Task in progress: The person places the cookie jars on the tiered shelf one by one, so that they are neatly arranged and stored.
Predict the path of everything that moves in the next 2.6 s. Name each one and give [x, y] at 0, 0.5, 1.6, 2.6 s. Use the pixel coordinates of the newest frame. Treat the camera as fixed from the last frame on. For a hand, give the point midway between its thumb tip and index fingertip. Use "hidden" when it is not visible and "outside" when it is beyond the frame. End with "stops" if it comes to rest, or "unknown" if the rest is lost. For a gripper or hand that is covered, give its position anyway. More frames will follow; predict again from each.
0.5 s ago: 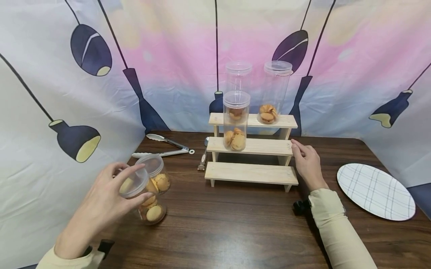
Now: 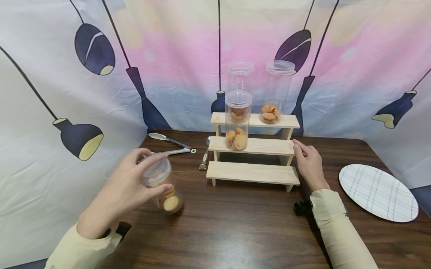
tall clear jar of round cookies: [164, 188] [209, 173] [269, 145] [279, 127]
left hand: [164, 173] [213, 162] [281, 130] [293, 110]

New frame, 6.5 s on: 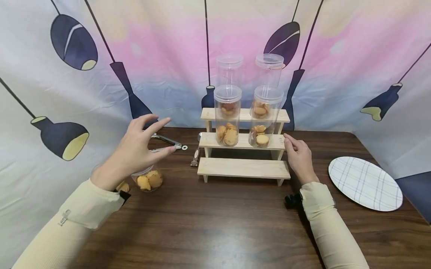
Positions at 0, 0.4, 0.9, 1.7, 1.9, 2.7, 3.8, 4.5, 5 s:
short wide clear jar of yellow cookies: [147, 175] [147, 175] [146, 172] [147, 171] [146, 171] [146, 172] [149, 169] [169, 163] [189, 157]
left hand: [166, 135] [150, 152] [142, 162] [146, 163] [146, 163] [145, 164] [148, 160] [170, 154] [191, 150]

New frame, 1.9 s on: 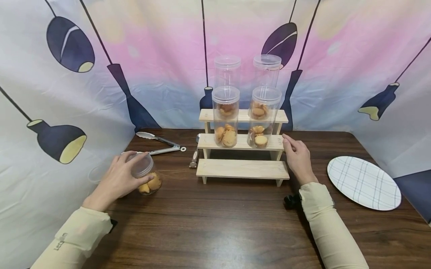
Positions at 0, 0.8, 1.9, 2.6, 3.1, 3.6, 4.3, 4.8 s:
short wide clear jar of yellow cookies: [145, 173] [145, 174] [147, 171] [168, 165] [187, 158] [207, 160] [224, 161] [229, 158]
left hand: [144, 165] [144, 166] [146, 162] [168, 155] [189, 152] [209, 154] [228, 155] [232, 155]

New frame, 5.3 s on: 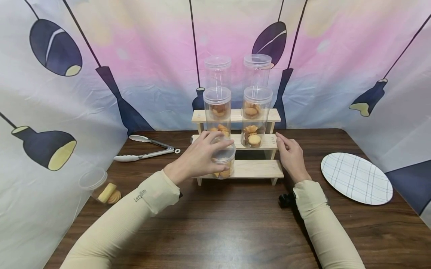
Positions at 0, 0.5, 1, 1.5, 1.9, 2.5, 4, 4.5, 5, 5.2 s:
left hand: [226, 155] [226, 155] [226, 155] [223, 156] [188, 158] [117, 166] [102, 176] stops

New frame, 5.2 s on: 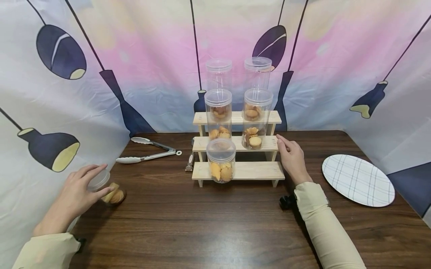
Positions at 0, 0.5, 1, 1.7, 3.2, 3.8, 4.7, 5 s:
small clear jar of mixed cookies: [106, 188] [115, 184] [147, 179] [188, 181] [260, 160] stops
left hand: [102, 177] [114, 173] [146, 171] [189, 176] [267, 158] stops

